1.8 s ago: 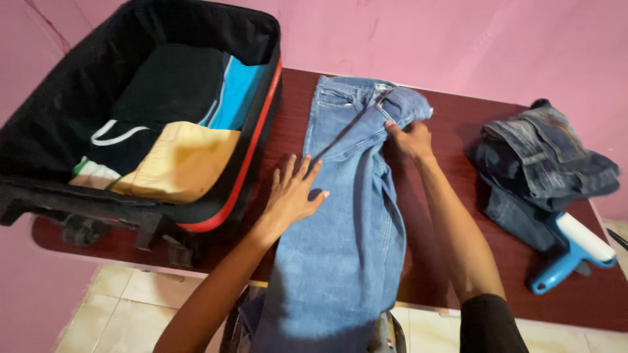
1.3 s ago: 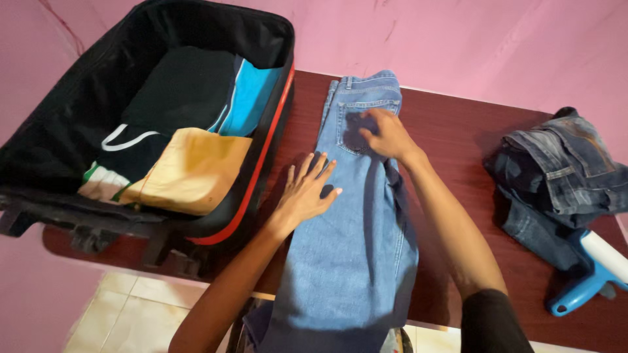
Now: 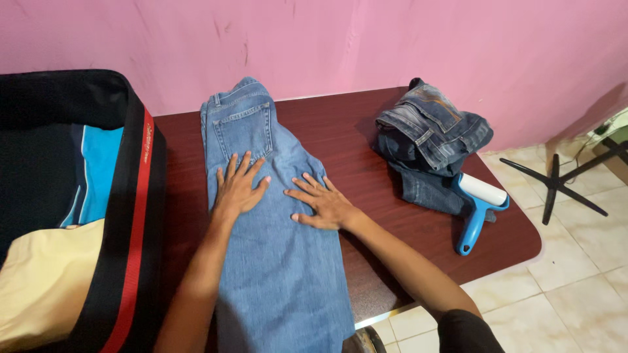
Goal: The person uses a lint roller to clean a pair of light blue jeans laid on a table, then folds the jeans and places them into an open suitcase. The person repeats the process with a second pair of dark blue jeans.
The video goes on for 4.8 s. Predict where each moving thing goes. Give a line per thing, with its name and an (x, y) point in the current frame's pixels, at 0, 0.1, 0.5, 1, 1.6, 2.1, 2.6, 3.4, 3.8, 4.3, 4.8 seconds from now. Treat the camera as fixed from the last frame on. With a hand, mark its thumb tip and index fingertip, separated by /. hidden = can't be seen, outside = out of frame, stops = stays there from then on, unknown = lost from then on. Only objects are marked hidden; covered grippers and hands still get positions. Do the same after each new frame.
light blue jeans: (275, 211) (276, 209) (272, 206) (280, 229) (280, 230) (280, 224) (277, 218) (273, 197) (274, 193) (271, 200) (268, 171)
left hand: (268, 181)/(262, 159) (266, 175)/(260, 154) (245, 197)/(246, 174) (223, 288)/(238, 254) (255, 337)/(268, 312) (262, 286)/(276, 248) (253, 345)/(287, 294) (248, 219)/(221, 197) (259, 206)/(230, 168) (246, 175)/(242, 141) (247, 149)/(228, 124)
right hand: (294, 220)/(286, 192) (292, 211)/(285, 185) (285, 180)/(280, 156) (352, 247)/(321, 226) (335, 282)/(325, 273) (333, 239)/(297, 242) (333, 295)/(303, 260) (311, 199)/(313, 186) (291, 197)/(294, 172) (285, 184)/(287, 148) (272, 130)/(281, 101)

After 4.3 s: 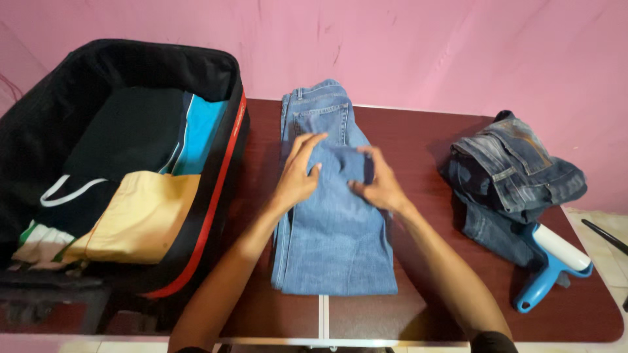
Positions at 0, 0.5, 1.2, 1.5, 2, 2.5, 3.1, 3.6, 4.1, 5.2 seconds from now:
light blue jeans: (334, 196) (331, 165) (327, 172) (326, 194) (329, 194) (328, 185) (328, 188) (328, 225) (323, 208) (330, 192)
left hand: (318, 166)/(324, 135) (318, 143)/(306, 117) (306, 175)/(289, 154) (303, 200)/(291, 175) (317, 155)/(309, 135) (308, 155)/(294, 125) (264, 244)/(297, 212) (289, 275)/(292, 252) (260, 193)/(282, 171) (326, 204)/(323, 172)
right hand: (349, 184)/(359, 151) (346, 131)/(361, 105) (340, 184)/(349, 159) (344, 230)/(347, 204) (336, 187)/(345, 162) (336, 171)/(337, 146) (383, 254)/(364, 206) (384, 292)/(373, 270) (386, 206)/(376, 181) (365, 179)/(362, 158)

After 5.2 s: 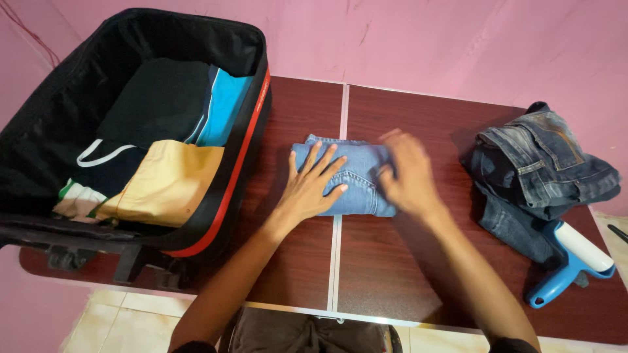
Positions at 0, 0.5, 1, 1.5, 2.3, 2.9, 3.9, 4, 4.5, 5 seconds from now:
light blue jeans: (350, 176) (346, 166) (349, 149) (340, 116) outside (127, 147) (86, 154) stops
left hand: (343, 189)/(342, 157) (340, 179)/(328, 147) (297, 212)/(285, 165) (124, 148)/(92, 97) (1, 129)/outside (58, 161)/(31, 119) (114, 130)/(78, 77) (145, 126)/(117, 66) (332, 173)/(336, 116) (465, 199)/(489, 155)
right hand: (385, 166)/(384, 144) (357, 190)/(354, 156) (340, 190)/(338, 149) (343, 147)/(345, 113) (165, 10)/outside (155, 175)/(85, 164) (210, 93)/(180, 23) (262, 92)/(246, 21) (487, 154)/(523, 104) (543, 244)/(603, 225)

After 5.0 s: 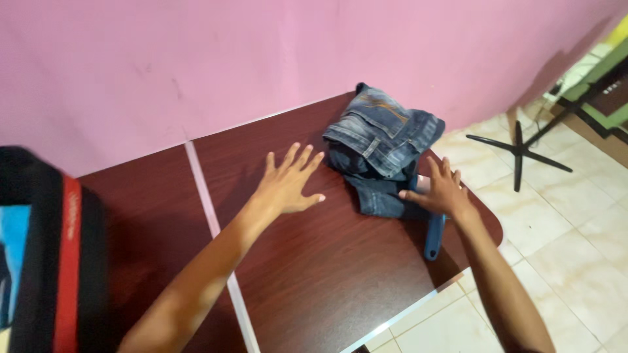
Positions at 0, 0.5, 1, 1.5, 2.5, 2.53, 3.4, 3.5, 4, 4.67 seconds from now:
dark blue jeans with orange stitching: (381, 147) (381, 147) (355, 171) (256, 229) (241, 241) (239, 241) (233, 238) (229, 246) (239, 241) (229, 250)
blue lint roller: (433, 211) (442, 199) (432, 148) (271, 201) (370, 154) (370, 154) (365, 162) (369, 164) (379, 162) (379, 162)
left hand: (322, 201)/(320, 153) (397, 211)/(376, 157) (317, 229)/(320, 209) (183, 321)/(184, 291) (140, 282)/(121, 307) (135, 274)/(119, 293) (127, 240)/(121, 246) (110, 249)/(106, 251) (138, 264)/(83, 236) (141, 226)/(107, 174)
right hand: (403, 197)/(432, 157) (436, 205)/(454, 176) (430, 162)/(432, 130) (267, 268)/(260, 228) (362, 161)/(368, 158) (364, 164)/(369, 158) (345, 168)/(365, 153) (337, 170)/(360, 152) (278, 173)/(300, 158) (229, 220)/(214, 215)

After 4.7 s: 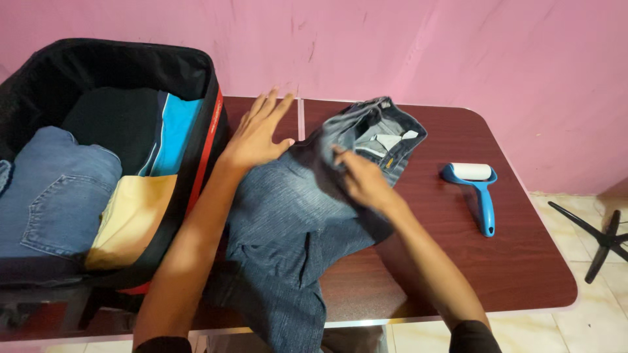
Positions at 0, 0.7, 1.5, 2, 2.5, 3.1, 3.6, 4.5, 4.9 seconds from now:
dark blue jeans with orange stitching: (304, 206) (338, 204) (361, 212) (350, 157) (316, 157) (320, 178) (312, 194) (336, 208) (334, 203)
left hand: (291, 146)/(290, 96) (330, 123)/(335, 103) (406, 173)/(402, 164) (347, 56)/(334, 53) (274, 58)/(258, 62) (297, 135)/(292, 134) (293, 117)/(274, 125) (297, 192)/(293, 175) (299, 181)/(286, 157)
right hand: (349, 172)/(343, 162) (433, 204)/(451, 193) (432, 218)/(444, 199) (433, 138)/(449, 121) (414, 97)/(425, 86) (359, 182)/(372, 181) (331, 172)/(342, 152) (412, 140)/(428, 146) (316, 153)/(305, 133)

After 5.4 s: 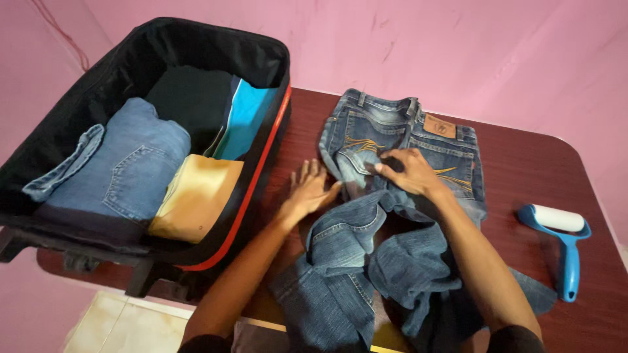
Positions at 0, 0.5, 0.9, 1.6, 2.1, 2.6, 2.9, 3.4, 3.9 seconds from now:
dark blue jeans with orange stitching: (388, 206) (385, 194) (388, 195) (396, 219) (388, 226) (381, 227) (383, 234) (379, 237) (392, 210)
left hand: (341, 185)/(323, 162) (319, 143)/(312, 143) (315, 193)/(290, 168) (297, 213)/(297, 211) (301, 258)/(294, 243) (270, 251)/(251, 221) (290, 318)/(288, 279) (315, 291)/(307, 262) (376, 181)/(371, 159)
right hand: (379, 171)/(385, 159) (389, 161)/(388, 147) (393, 162)/(393, 145) (353, 249)/(320, 225) (370, 241)/(354, 229) (406, 213)/(383, 199) (348, 306)/(323, 291) (394, 251)/(396, 228) (431, 221)/(439, 199)

